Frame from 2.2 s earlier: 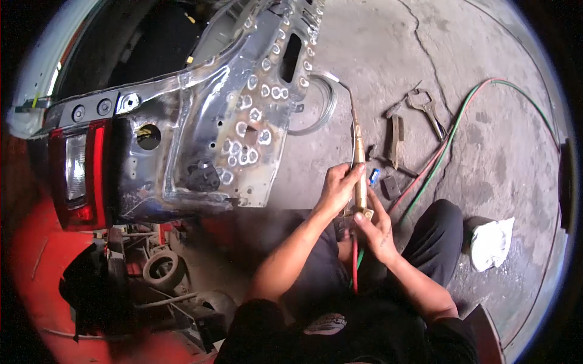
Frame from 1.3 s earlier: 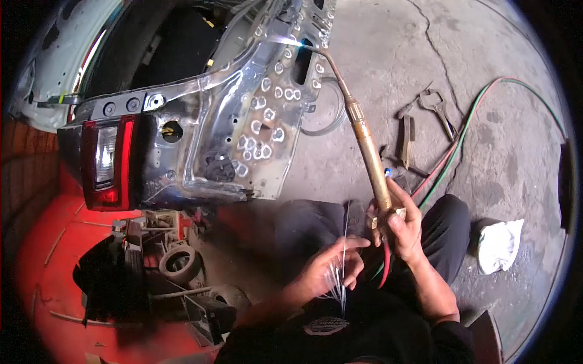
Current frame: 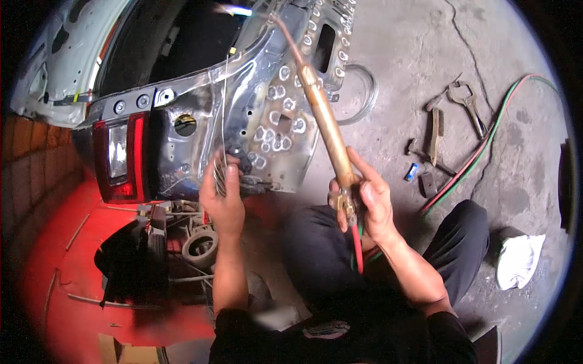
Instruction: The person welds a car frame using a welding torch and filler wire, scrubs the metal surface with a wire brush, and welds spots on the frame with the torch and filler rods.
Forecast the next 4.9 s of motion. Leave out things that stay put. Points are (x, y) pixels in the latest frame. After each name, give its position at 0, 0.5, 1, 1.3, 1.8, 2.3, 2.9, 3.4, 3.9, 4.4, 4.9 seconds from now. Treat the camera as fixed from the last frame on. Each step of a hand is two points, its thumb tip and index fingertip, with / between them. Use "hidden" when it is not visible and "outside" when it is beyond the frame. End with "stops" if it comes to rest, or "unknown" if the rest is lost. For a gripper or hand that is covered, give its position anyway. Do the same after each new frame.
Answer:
brass welding torch: (324, 118) (319, 130) (316, 127) (315, 127) stops
bunch of thin filler wire: (221, 164) (226, 146) (229, 140) (230, 138) (231, 136) (231, 134) (234, 131) stops
left hand: (230, 167)/(225, 153) (230, 148)/(222, 137) (234, 142)/(227, 132) (233, 141)/(229, 130) (234, 138)/(230, 126) (237, 136)/(231, 123) (239, 136)/(233, 121) (238, 134)/(234, 117) stops
right hand: (369, 186)/(348, 150) (349, 180)/(336, 155) (343, 176)/(333, 152) (342, 175)/(333, 152) (341, 174)/(333, 151) (339, 175)/(333, 151) (340, 174)/(332, 150) (339, 176)/(332, 152) (337, 177)/(330, 154) stops

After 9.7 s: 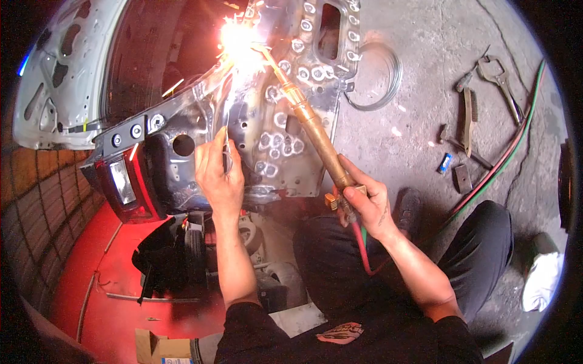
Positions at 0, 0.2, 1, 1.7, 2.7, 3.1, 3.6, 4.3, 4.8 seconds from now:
brass welding torch: (314, 132) (315, 132) (341, 127) (324, 134) stops
right hand: (346, 191)/(339, 161) (345, 191)/(339, 160) (385, 189)/(363, 154) (364, 189)/(347, 160) (357, 189)/(346, 158) stops

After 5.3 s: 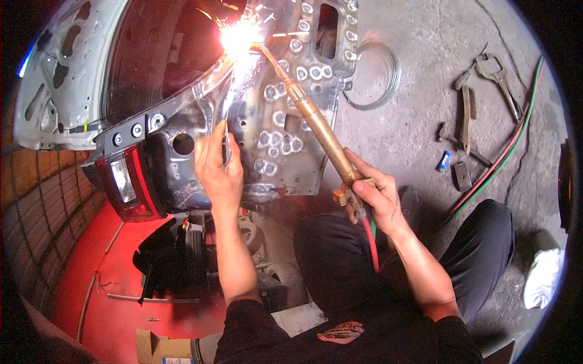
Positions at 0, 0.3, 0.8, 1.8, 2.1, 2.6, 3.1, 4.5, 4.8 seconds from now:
brass welding torch: (321, 129) (322, 127) (322, 129) (355, 122) (336, 131) (326, 131) (326, 128) stops
bunch of thin filler wire: (227, 137) (226, 138) (226, 137) (239, 174) (238, 158) (225, 143) (226, 136) (226, 132) (226, 130)
left hand: (229, 139)/(222, 122) (229, 138)/(222, 123) (229, 137)/(222, 122) (244, 169)/(240, 154) (243, 154)/(239, 145) (233, 139)/(236, 132) (236, 129)/(237, 123) stops
right hand: (357, 185)/(345, 155) (359, 184)/(348, 156) (358, 185)/(348, 155) (378, 203)/(381, 160) (373, 199)/(366, 161) (363, 186)/(354, 154) stops

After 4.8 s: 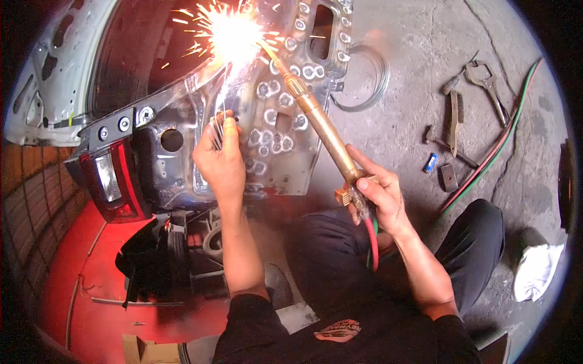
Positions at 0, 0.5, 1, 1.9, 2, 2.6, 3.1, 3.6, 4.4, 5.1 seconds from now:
brass welding torch: (322, 125) (320, 124) (377, 144) (380, 154) (384, 145) (423, 164) (371, 211) (316, 290) (322, 210) (375, 168)
bunch of thin filler wire: (219, 126) (220, 129) (347, 147) (364, 155) (370, 146) (409, 162) (348, 224) (320, 234) (311, 205) (344, 182)
wooden-handled wire brush: (455, 118) (455, 118) (455, 118) (460, 89) (454, 54) (209, 78) (200, 71) (176, 72) outside outside
left hand: (230, 120)/(231, 115) (230, 122)/(234, 118) (371, 144)/(381, 151) (380, 153)/(383, 153) (384, 145)/(387, 144) (422, 165)/(422, 161) (361, 242)/(366, 232) (327, 243)/(345, 220) (298, 209)/(335, 184) (346, 171)/(381, 151)
right hand: (360, 183)/(348, 153) (359, 183)/(349, 151) (377, 209)/(385, 177) (461, 110)/(470, 93) (454, 92)/(456, 84) (216, 118)/(252, 91) (202, 104)/(228, 102) (162, 116)/(191, 72) outside outside

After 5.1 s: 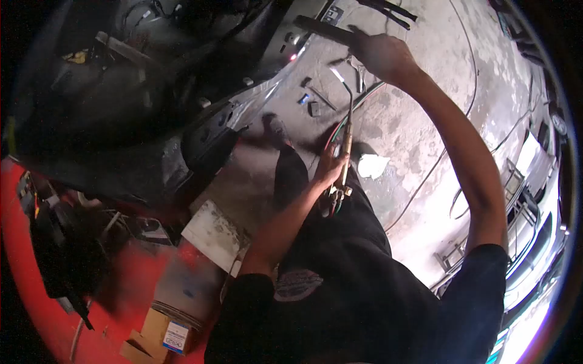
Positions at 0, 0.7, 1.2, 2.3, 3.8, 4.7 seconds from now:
brass welding torch: (346, 150) (355, 151) (358, 150) (357, 153) (345, 150) (366, 94)
bunch of thin filler wire: (336, 150) (347, 153) (350, 153) (349, 154) (334, 147) (355, 84)
wooden-handled wire brush: (332, 33) (323, 46) (322, 45) (311, 67) (385, 94) (397, 164)
left hand: (347, 154)/(341, 141) (357, 155)/(351, 148) (360, 156)/(354, 148) (358, 154)/(354, 147) (348, 149)/(345, 148) (368, 91)/(366, 94)
right hand: (356, 49)/(358, 43) (358, 46)/(325, 35) (347, 64)/(327, 43) (343, 88)/(329, 76) (389, 111)/(388, 125) (395, 193)/(402, 182)

